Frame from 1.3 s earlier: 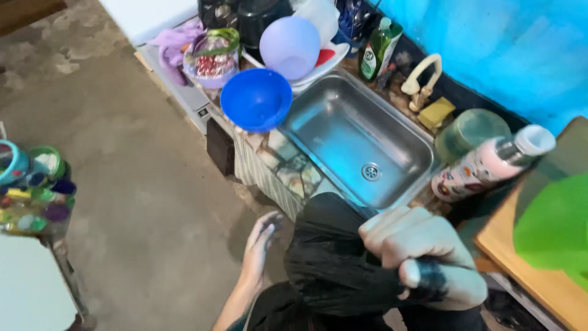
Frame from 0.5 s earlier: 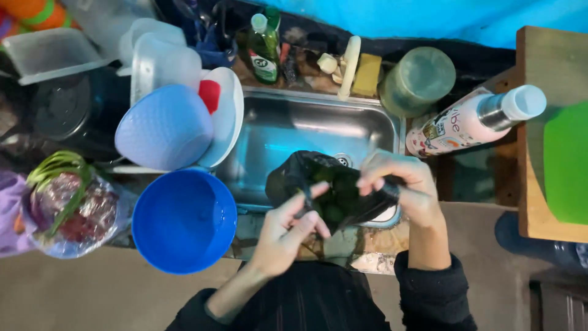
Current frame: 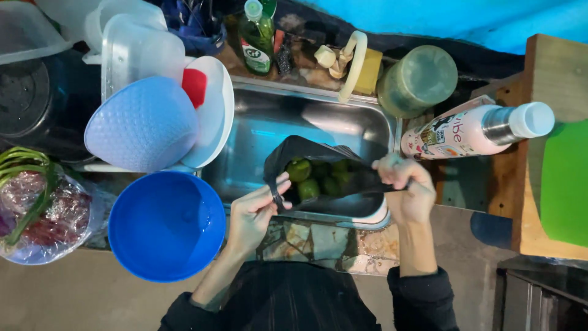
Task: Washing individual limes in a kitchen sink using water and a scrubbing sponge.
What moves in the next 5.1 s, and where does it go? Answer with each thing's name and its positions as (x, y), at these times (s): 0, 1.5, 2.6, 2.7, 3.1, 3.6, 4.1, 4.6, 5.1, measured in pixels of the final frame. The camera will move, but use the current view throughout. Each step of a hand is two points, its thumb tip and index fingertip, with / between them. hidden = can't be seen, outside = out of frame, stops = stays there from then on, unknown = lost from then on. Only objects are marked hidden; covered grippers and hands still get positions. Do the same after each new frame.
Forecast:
black plastic bag: (320, 175) (330, 169) (317, 187) (316, 187) (315, 193) (315, 194) (313, 185) (313, 174) (310, 172)
green lime: hidden (305, 167) (305, 167) (305, 167) (299, 169) (286, 150) (225, 141) stops
light green lime: hidden hidden (291, 201) (291, 201) (287, 204) (284, 197) (278, 171) (252, 143) (252, 143)
green lime: hidden (321, 182) (321, 182) (321, 182) (319, 191) (314, 179) (321, 181) (317, 170) (313, 173)
green lime: hidden (322, 164) (322, 164) (322, 164) (309, 149) (294, 127) stops
left hand: (275, 204)/(287, 183) (281, 186)/(278, 177) (288, 184)/(285, 181) (287, 185)/(286, 183) (281, 190)/(286, 192) (273, 193)/(283, 191) (288, 191)/(289, 188) (288, 190)/(273, 187) (310, 203)/(299, 185)
right hand: (401, 181)/(402, 187) (361, 180)/(358, 170) (319, 166)/(338, 170) (322, 162)/(333, 173) (325, 154)/(326, 163) (317, 166)/(324, 157) (318, 160)/(312, 162) (320, 153)/(329, 146) (312, 184)/(308, 160)

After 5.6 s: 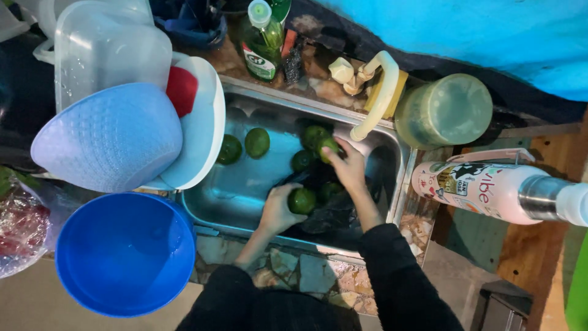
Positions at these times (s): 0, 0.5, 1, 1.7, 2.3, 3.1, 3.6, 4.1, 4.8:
green lime: hidden hidden hidden (309, 185) (268, 175) (276, 146) stops
green lime: (301, 200) (249, 172) (272, 133) stops
green lime: (328, 149) (285, 153) (303, 110) stops
green lime: hidden hidden hidden hidden hidden (390, 145) (390, 156) (381, 114) (384, 114)
green lime: hidden hidden (326, 187) (332, 170) (298, 152) (317, 137) stops
left hand: (300, 217)/(300, 189) (255, 174)/(247, 174) (313, 196)/(313, 185) (313, 197)/(301, 167) (259, 188)/(267, 166) (339, 202)/(327, 178) (358, 191)/(364, 148) (354, 195)/(359, 182) (352, 185)/(354, 180)
right hand: (325, 151)/(334, 139) (286, 168)/(289, 141) (340, 196)/(336, 177) (326, 183)/(328, 157) (286, 155)/(301, 136) (366, 170)/(363, 153) (376, 182)/(379, 153) (355, 126)/(376, 124) (371, 180)/(364, 160)

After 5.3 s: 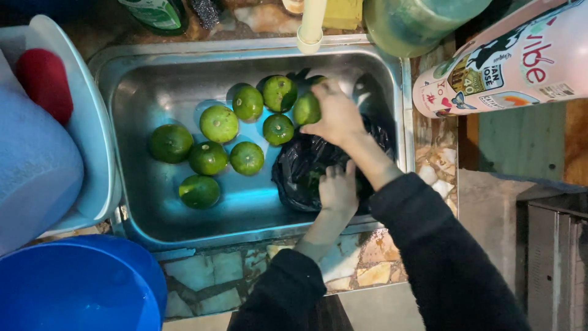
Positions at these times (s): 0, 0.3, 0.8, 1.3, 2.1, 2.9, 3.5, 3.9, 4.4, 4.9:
black plastic bag: (326, 167) (326, 167) (326, 167) (348, 193) (326, 225) (328, 150) (319, 170) (313, 235) (304, 219) (310, 195)
small light green lime: (308, 109) (303, 123) stops
green lime: (320, 182) (310, 168) (248, 135) stops
left hand: (349, 183)/(349, 163) (330, 179)/(301, 153) (304, 187)/(271, 172) (312, 213)/(304, 192) (320, 268)/(273, 181) (327, 212)/(329, 206) (298, 214)/(292, 166) (320, 237)/(320, 195) (314, 220)/(302, 209) (316, 214)/(318, 206)
right hand: (304, 132)/(313, 88) (344, 140)/(348, 100) (363, 186)/(371, 156) (376, 216)/(388, 176) (352, 225)/(347, 200) (308, 222)/(309, 188) (329, 172)/(326, 161) (313, 260)/(319, 220) (296, 220)/(306, 185) (303, 187)/(305, 172)

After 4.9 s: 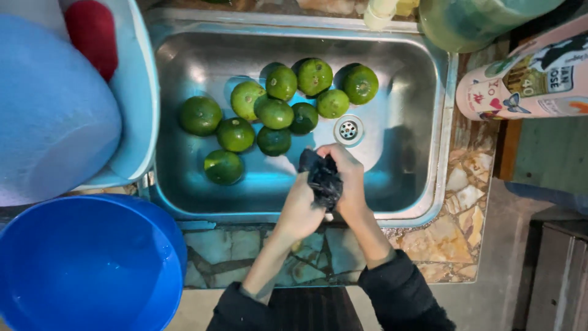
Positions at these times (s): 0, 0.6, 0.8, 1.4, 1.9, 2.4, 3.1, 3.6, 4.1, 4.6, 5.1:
black plastic bag: (322, 179) (330, 187) (332, 177) (312, 192) (300, 197) (225, 225) outside hidden hidden hidden hidden
left hand: (330, 194)/(332, 188) (311, 183)/(314, 169) (320, 184)/(324, 170) (293, 173)/(300, 173) (277, 173)/(270, 169) (229, 247)/(210, 212) outside outside (268, 204)/(275, 183) (261, 169)/(267, 154) (245, 58)/(242, 27)
right hand: (317, 168)/(320, 153) (322, 178)/(334, 167) (340, 161)/(344, 157) (311, 209)/(306, 168) (315, 207)/(306, 173) (260, 241)/(248, 232) (271, 217)/(267, 208) (316, 197)/(313, 185) outside outside (327, 36)/(315, 34)

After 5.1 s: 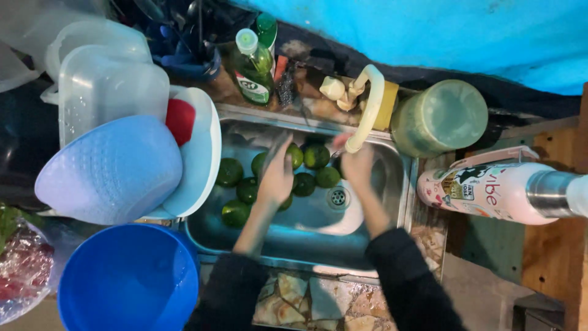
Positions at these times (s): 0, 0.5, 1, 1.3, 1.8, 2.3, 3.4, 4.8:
small pink scrubbing brush: (280, 68) (280, 68) (275, 61) (324, 140) (341, 151) (349, 128) (338, 134) (352, 132)
green lime: (316, 155) (316, 155) (316, 155) (316, 155) (316, 155) (316, 155) (321, 157) (337, 134)
left hand: (287, 156)/(290, 136) (298, 126)/(299, 112) (281, 158)/(284, 144) (290, 130)/(297, 114) (298, 116)/(298, 103) (303, 155)/(306, 149) (331, 169)/(316, 145) (333, 165)/(320, 133)
right hand: (345, 146)/(337, 144) (300, 83)/(294, 66) (293, 97)/(299, 86) (332, 162)/(326, 144) (319, 169)/(328, 164) (329, 145)/(335, 132) (327, 149)/(325, 141) (335, 159)/(333, 149)

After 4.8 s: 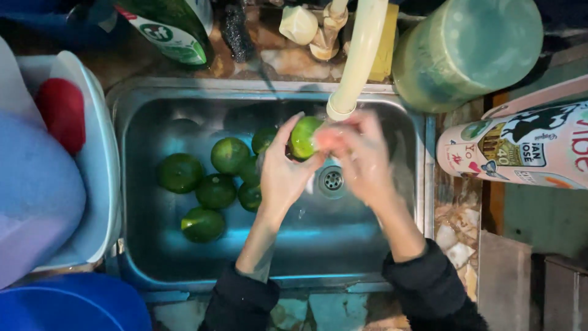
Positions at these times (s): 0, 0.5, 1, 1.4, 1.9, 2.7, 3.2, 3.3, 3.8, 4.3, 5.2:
small pink scrubbing brush: (326, 139) (330, 134) (328, 135) (316, 130) (340, 128) (313, 123) (343, 113) (354, 108) (330, 113) stops
green lime: (306, 137) (310, 140) (309, 142) (313, 146) (312, 137) (310, 138) (319, 131) (324, 132) (303, 112) (305, 120) (307, 122)
left hand: (325, 155)/(303, 113) (326, 149)/(306, 116) (331, 156)/(308, 122) (323, 148)/(304, 117) (322, 155)/(308, 120) (325, 142)/(307, 119) (323, 152)/(311, 117) (332, 156)/(313, 105) (276, 109)/(304, 98) (279, 109)/(310, 101) (289, 112)/(306, 107)
right hand: (326, 147)/(322, 135) (327, 143)/(324, 132) (328, 143)/(324, 133) (328, 131)/(327, 119) (339, 130)/(337, 122) (325, 122)/(325, 110) (345, 115)/(342, 105) (354, 112)/(349, 105) (340, 115)/(337, 105) (339, 121)/(337, 109) (335, 119)/(334, 109)

